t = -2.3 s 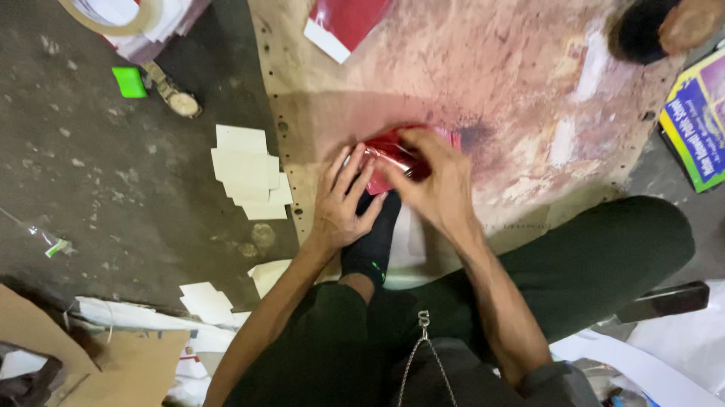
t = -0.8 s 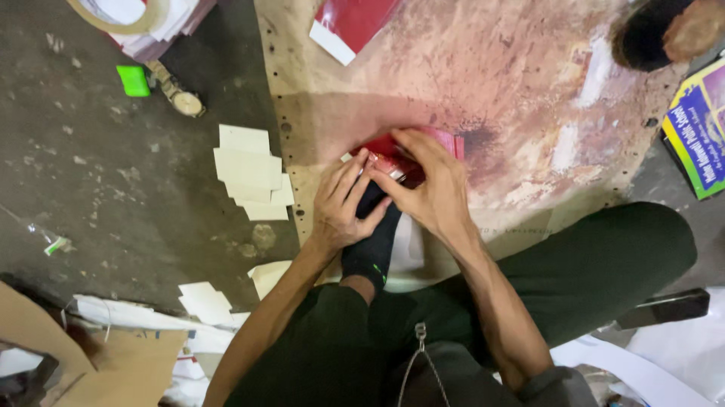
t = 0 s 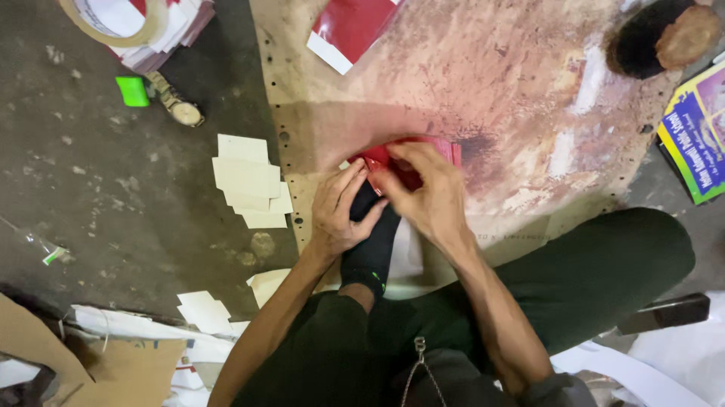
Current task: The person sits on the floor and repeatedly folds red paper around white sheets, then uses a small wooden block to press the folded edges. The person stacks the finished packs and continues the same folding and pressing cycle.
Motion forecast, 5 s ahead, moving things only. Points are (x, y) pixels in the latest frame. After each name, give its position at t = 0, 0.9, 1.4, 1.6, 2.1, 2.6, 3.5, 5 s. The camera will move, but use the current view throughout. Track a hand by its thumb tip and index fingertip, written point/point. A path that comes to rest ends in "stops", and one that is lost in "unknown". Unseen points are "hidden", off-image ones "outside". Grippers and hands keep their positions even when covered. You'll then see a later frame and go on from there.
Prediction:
stack of glossy red paper sheets: (402, 158) (398, 153) (408, 149) (411, 150) (419, 146) (415, 181) (418, 187) (405, 186)
red sheet with white ends: (351, 29) (351, 29) (351, 29) (351, 29) (351, 29) outside (395, 73) hidden
left hand: (383, 199)/(364, 168) (369, 180)/(364, 147) (382, 174)/(386, 147) (401, 206)/(402, 164) (425, 218)/(424, 182) (348, 8)/outside (385, 81)/(373, 35) (370, 210)/(394, 180)
right hand: (385, 170)/(397, 148) (379, 169)/(398, 134) (396, 172)/(403, 147) (405, 171)/(412, 151) (452, 144)/(476, 117) (448, 170)/(471, 141) (429, 193)/(444, 169) (445, 167)/(450, 149)

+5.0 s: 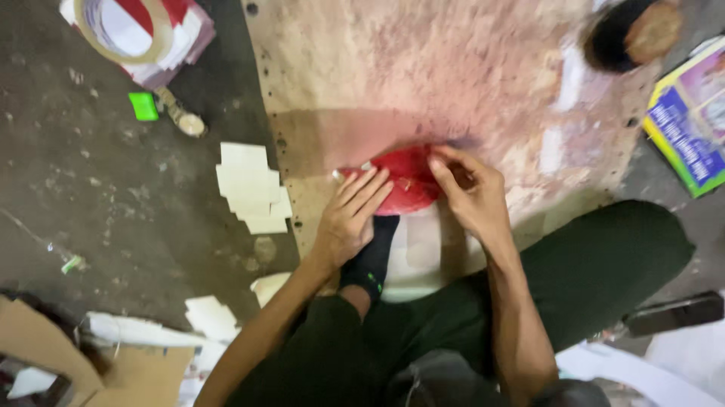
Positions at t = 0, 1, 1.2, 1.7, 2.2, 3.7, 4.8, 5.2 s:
stack of glossy red paper sheets: (401, 180) (402, 182) (401, 179) (403, 183) (401, 180) (403, 183) (400, 169) (398, 163)
left hand: (369, 205)/(390, 174) (386, 217)/(389, 182) (388, 216)/(389, 179) (390, 215)/(389, 179) (389, 214)/(390, 178) (380, 213)/(386, 180) stops
right hand: (439, 160)/(443, 144) (428, 170)/(439, 156) (425, 171)/(440, 156) (425, 169)/(437, 157) (413, 179)/(424, 163) (417, 171)/(426, 156) (416, 170)/(428, 154) (411, 171)/(430, 149)

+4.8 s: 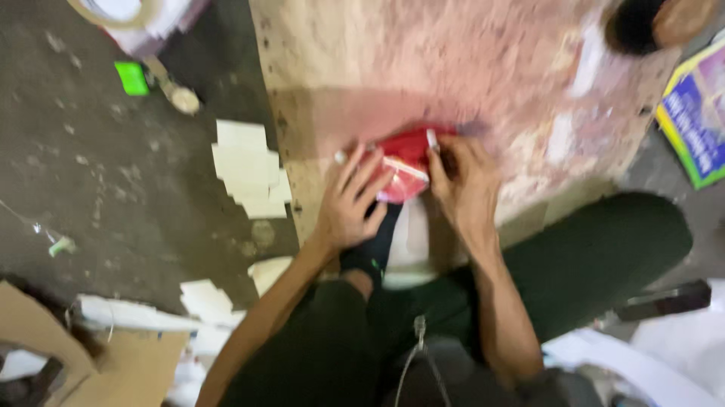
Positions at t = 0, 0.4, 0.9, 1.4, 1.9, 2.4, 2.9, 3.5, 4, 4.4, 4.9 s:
left hand: (385, 204)/(390, 171) (382, 204)/(384, 169) (380, 203)/(383, 170) (382, 203)/(385, 171) (381, 202)/(384, 170) (380, 201)/(383, 168) (385, 200)/(386, 164) (387, 196)/(386, 162) (381, 197)/(379, 164) (376, 193)/(372, 162) (376, 191)/(372, 160)
right hand: (421, 164)/(434, 147) (416, 166)/(437, 142) (411, 169)/(434, 143) (413, 168)/(428, 150) (418, 163)/(428, 148) (422, 158)/(428, 141) (428, 150)/(436, 142) (408, 165)/(421, 148) (406, 159)/(417, 143) (409, 142)/(415, 130) (414, 138)/(419, 131)

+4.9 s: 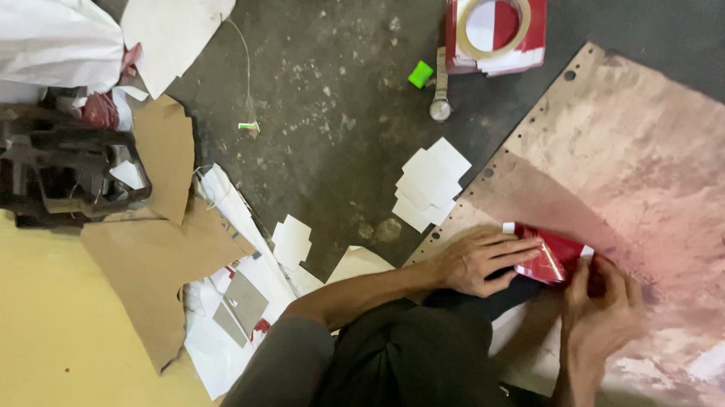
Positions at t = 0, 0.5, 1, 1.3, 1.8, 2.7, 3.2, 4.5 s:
stack of glossy red paper sheets: (553, 253) (552, 247) (559, 244) (550, 241) (552, 247) (563, 243) (585, 244) (567, 281)
left hand: (511, 267)/(536, 242) (510, 265)/(533, 239) (511, 259)/(531, 235) (512, 258)/(530, 234) (515, 256)/(536, 233) (521, 244)/(528, 218) (573, 240)/(586, 209) (569, 257)/(574, 257)
right hand: (585, 253)/(595, 252) (566, 249)/(582, 244) (555, 248)/(581, 241) (563, 246)/(583, 241) (568, 245)/(591, 235) (566, 245)/(589, 235) (582, 260)/(617, 258) (608, 265)/(623, 253)

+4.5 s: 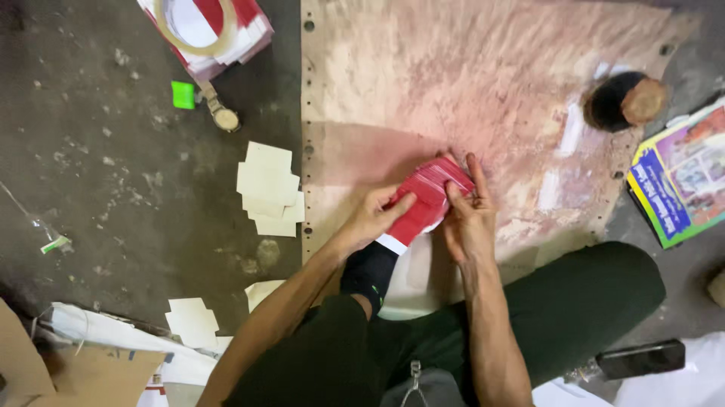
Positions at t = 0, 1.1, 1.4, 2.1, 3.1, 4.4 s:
stack of glossy red paper sheets: (425, 201) (417, 189) (412, 181) (412, 194) (432, 211) (404, 200)
left hand: (415, 181)/(421, 177) (409, 220)/(412, 157) (419, 213)/(405, 159) (415, 204)/(409, 166) (428, 228)/(426, 199) (406, 199)/(414, 184)
right hand: (440, 171)/(444, 155) (471, 188)/(469, 147) (446, 209)/(472, 152) (416, 206)/(475, 175) (502, 180)/(454, 189) (427, 199)/(442, 170)

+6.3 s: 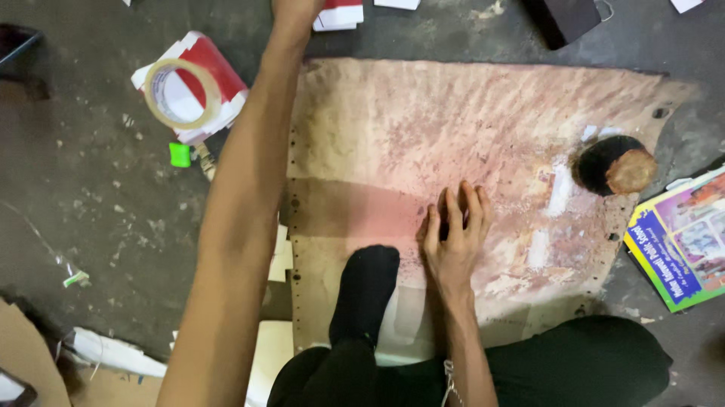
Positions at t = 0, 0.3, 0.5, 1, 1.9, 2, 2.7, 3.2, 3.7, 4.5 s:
roll of clear tape: (182, 94) (182, 94) (182, 94) (205, 85) (235, 89) stops
bundle of red and white die-cut cards: hidden hidden hidden (234, 77) (451, 231) (443, 233) (434, 236) (431, 238) (437, 223) (431, 246)
right hand: (439, 211)/(453, 189) (407, 211)/(424, 193) (320, 166)/(329, 139) (228, 75)/(254, 46) (454, 239)/(489, 214) (455, 239)/(506, 212) (430, 235)/(470, 211) (432, 238)/(458, 222) (436, 251)/(449, 233) (448, 256)/(452, 255)

